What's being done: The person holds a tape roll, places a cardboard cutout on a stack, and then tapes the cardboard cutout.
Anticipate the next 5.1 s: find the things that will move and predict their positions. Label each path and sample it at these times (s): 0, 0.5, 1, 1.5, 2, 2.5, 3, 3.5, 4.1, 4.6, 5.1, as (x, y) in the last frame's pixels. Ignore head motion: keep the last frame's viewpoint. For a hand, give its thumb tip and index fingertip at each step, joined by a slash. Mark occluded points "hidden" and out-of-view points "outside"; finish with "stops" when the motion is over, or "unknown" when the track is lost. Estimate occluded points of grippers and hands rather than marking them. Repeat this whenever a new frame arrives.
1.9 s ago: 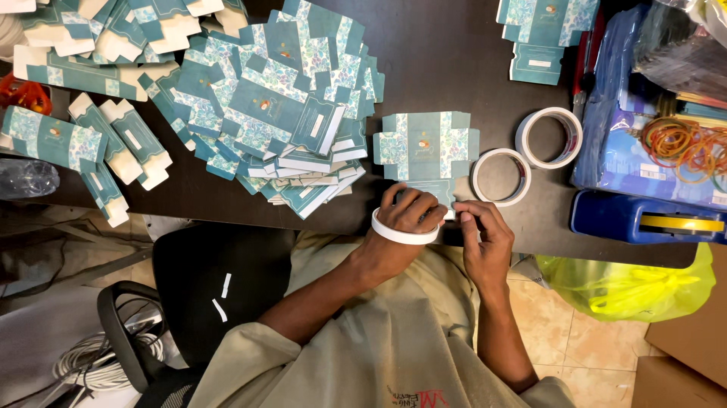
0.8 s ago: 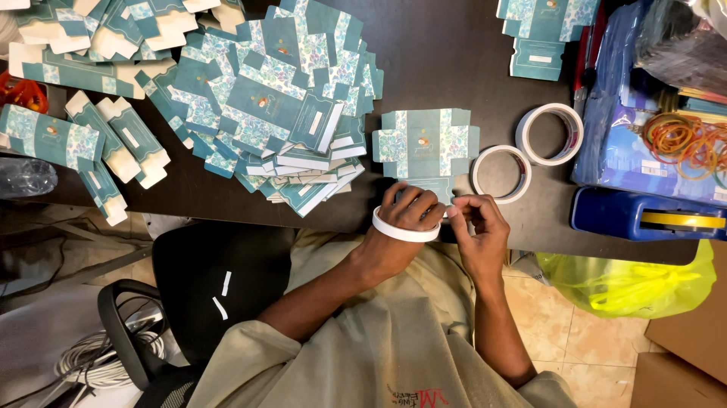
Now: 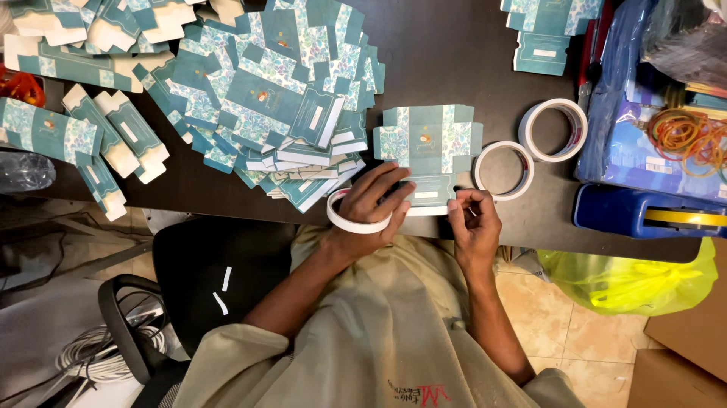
white tape roll: (359, 212) (351, 215) (353, 216) (353, 218) (353, 215) (370, 211) (369, 216) (372, 254) (333, 232) (330, 242) (362, 228)
teal floral cardboard cutout: (427, 152) (426, 153) (426, 153) (427, 152) (427, 154) (439, 150) (441, 151) (441, 151) (437, 156) (402, 102) (299, 103)
left hand: (410, 201)/(416, 185) (397, 197)/(409, 184) (395, 198)/(410, 184) (395, 198)/(410, 183) (400, 205)/(411, 187) (420, 207)/(424, 184) (391, 214)/(418, 216) (401, 287)/(407, 273) (359, 249)/(376, 242) (380, 250)/(381, 237) (416, 218)/(420, 208)
right hand: (454, 202)/(460, 196) (454, 201)/(459, 195) (453, 203)/(460, 195) (429, 201)/(451, 181) (418, 203)/(419, 177) (426, 205)/(438, 168) (416, 205)/(441, 164) (415, 203)/(440, 164) (426, 226)/(435, 179) (460, 169)/(436, 157) (429, 206)/(430, 192)

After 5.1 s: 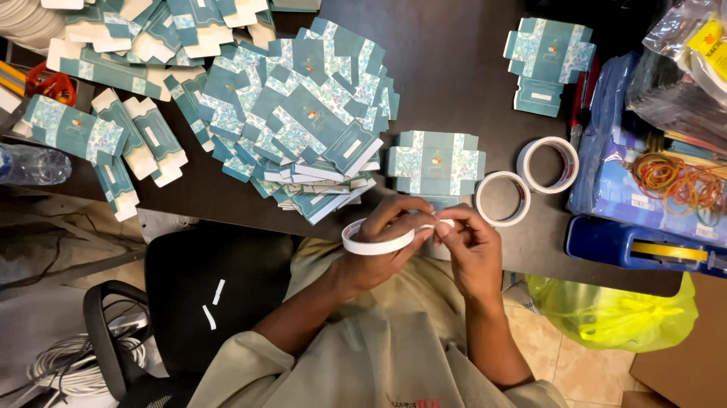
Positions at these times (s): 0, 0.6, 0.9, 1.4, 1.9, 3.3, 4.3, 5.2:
white tape roll: (378, 236) (402, 237) (396, 237) (398, 238) (397, 238) (370, 220) (369, 224) (379, 277)
left hand: (430, 229)/(434, 220) (443, 225)/(441, 224) (437, 227)/(435, 226) (438, 226)/(436, 225) (437, 225)/(434, 226) (407, 219)/(427, 209) (409, 221)/(429, 210) (424, 289)/(427, 280)
right hand: (438, 222)/(439, 210) (478, 220)/(468, 213) (472, 222)/(459, 213) (470, 222)/(459, 212) (469, 219)/(459, 213) (456, 221)/(458, 217) (434, 223)/(454, 201) (413, 217)/(427, 196)

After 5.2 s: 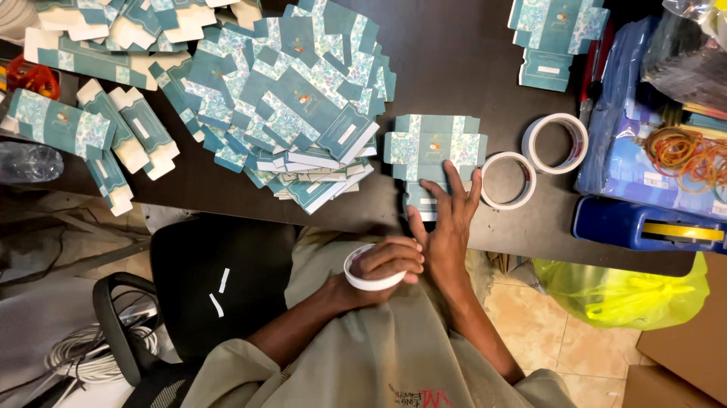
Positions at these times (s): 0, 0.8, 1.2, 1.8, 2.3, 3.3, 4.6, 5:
white tape roll: (375, 267) (350, 230) (353, 239) (367, 253) (396, 234) (403, 222) (383, 216) (364, 211)
teal floral cardboard cutout: (435, 160) (435, 158) (477, 132) (324, 117) stops
left hand: (421, 279)/(424, 269) (390, 220)/(394, 222) (394, 233)/(400, 231) (413, 261)/(419, 247) (447, 224)/(444, 220) (443, 214)/(438, 211) (433, 217)/(432, 197) (406, 204)/(426, 190)
right hand: (409, 204)/(424, 182) (442, 209)/(451, 204) (542, 182)/(540, 185) (427, 216)/(410, 200) (456, 230)/(464, 217) (468, 208)/(456, 202) (453, 208)/(455, 203) (453, 209)/(454, 203)

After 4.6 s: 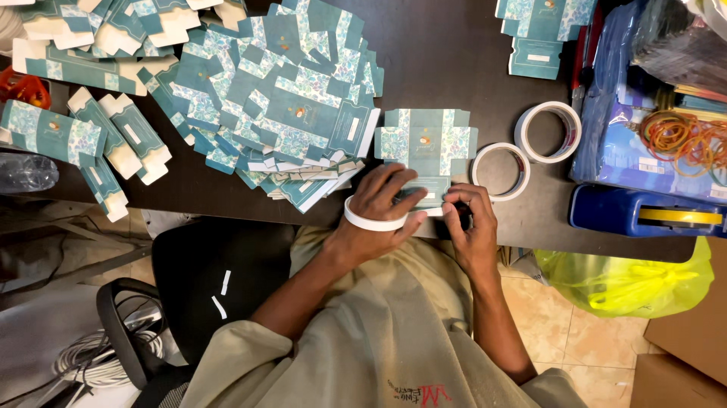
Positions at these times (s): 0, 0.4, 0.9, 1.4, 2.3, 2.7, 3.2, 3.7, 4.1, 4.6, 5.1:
white tape roll: (376, 213) (357, 209) (356, 207) (357, 207) (354, 206) (349, 222) (347, 224) (349, 235) (347, 241) (329, 232) (337, 220)
left hand: (426, 212)/(424, 192) (399, 200)/(418, 185) (396, 199)/(416, 184) (394, 200)/(417, 185) (394, 205)/(412, 189) (382, 213)/(382, 212) (394, 213)/(380, 224) (390, 216)/(379, 233) (393, 223)/(379, 238) (362, 210)/(371, 207) (371, 224)/(386, 214)
right hand: (446, 202)/(448, 198) (446, 203)/(447, 197) (444, 204)/(446, 198) (443, 204)/(446, 199) (397, 205)/(410, 175) (397, 204)/(412, 176) (398, 204)/(412, 176) (397, 205)/(411, 176) (407, 199)/(409, 175) (404, 222)/(412, 182) (436, 190)/(439, 198)

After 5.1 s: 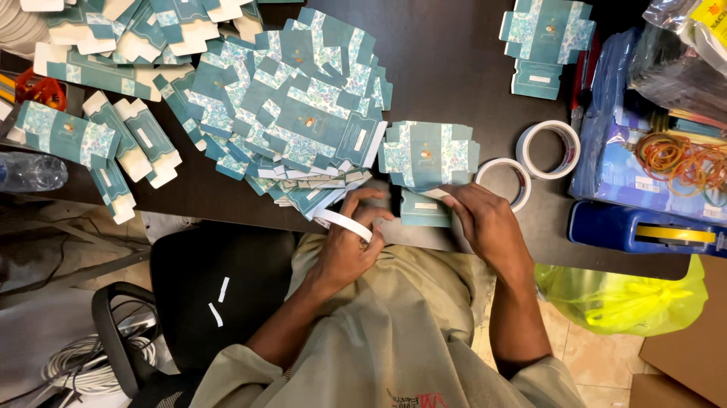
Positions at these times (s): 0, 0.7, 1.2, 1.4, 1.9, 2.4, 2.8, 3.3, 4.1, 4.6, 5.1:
white tape roll: (343, 224) (347, 232) (358, 230) (376, 229) (386, 229) (387, 229) (388, 230) (388, 229) (363, 212) stops
teal floral cardboard cutout: (428, 162) (400, 150) (295, 129) stops
left hand: (377, 229)/(391, 220) (386, 224)/(399, 229) (395, 233)/(409, 213) (422, 213)/(429, 207) (426, 213)/(429, 206) (421, 221)/(422, 216) (420, 223)/(423, 217) (419, 221)/(423, 218) (399, 213)/(413, 206) stops
right hand: (442, 198)/(444, 206) (479, 205)/(461, 196) (416, 228)/(410, 213) (445, 221)/(451, 205) (497, 207)/(488, 194) (465, 213)/(448, 209) (460, 214)/(447, 208) (457, 213)/(447, 207) (447, 214)/(448, 208) stops

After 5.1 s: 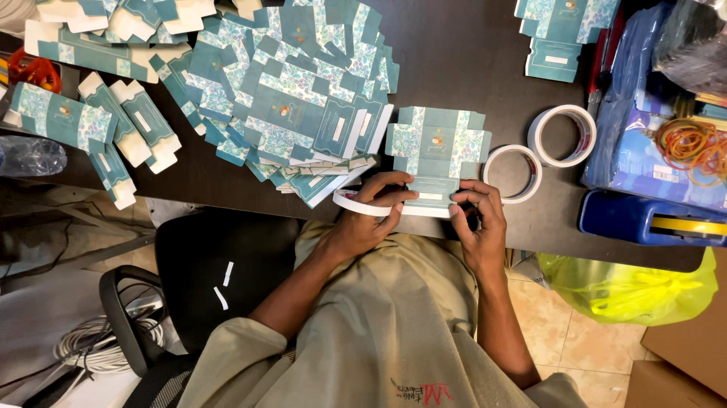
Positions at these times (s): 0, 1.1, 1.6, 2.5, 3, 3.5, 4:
white tape roll: (363, 203) (369, 210) (366, 230) (351, 225) (350, 203) (326, 209) (333, 193)
teal floral cardboard cutout: (437, 153) (429, 155) (431, 155) (432, 155) (415, 171) (438, 136) (344, 112)
left hand: (398, 201)/(418, 194) (404, 208)/(420, 196) (398, 229)/(404, 223) (391, 211)/(393, 212) (408, 207)/(399, 219) (372, 211)/(380, 223) (368, 182)/(377, 151)
right hand: (454, 204)/(456, 197) (415, 208)/(425, 180) (410, 207)/(422, 178) (429, 222)/(431, 182) (402, 252)/(401, 241) (455, 177)/(449, 181) (421, 186)/(416, 166)

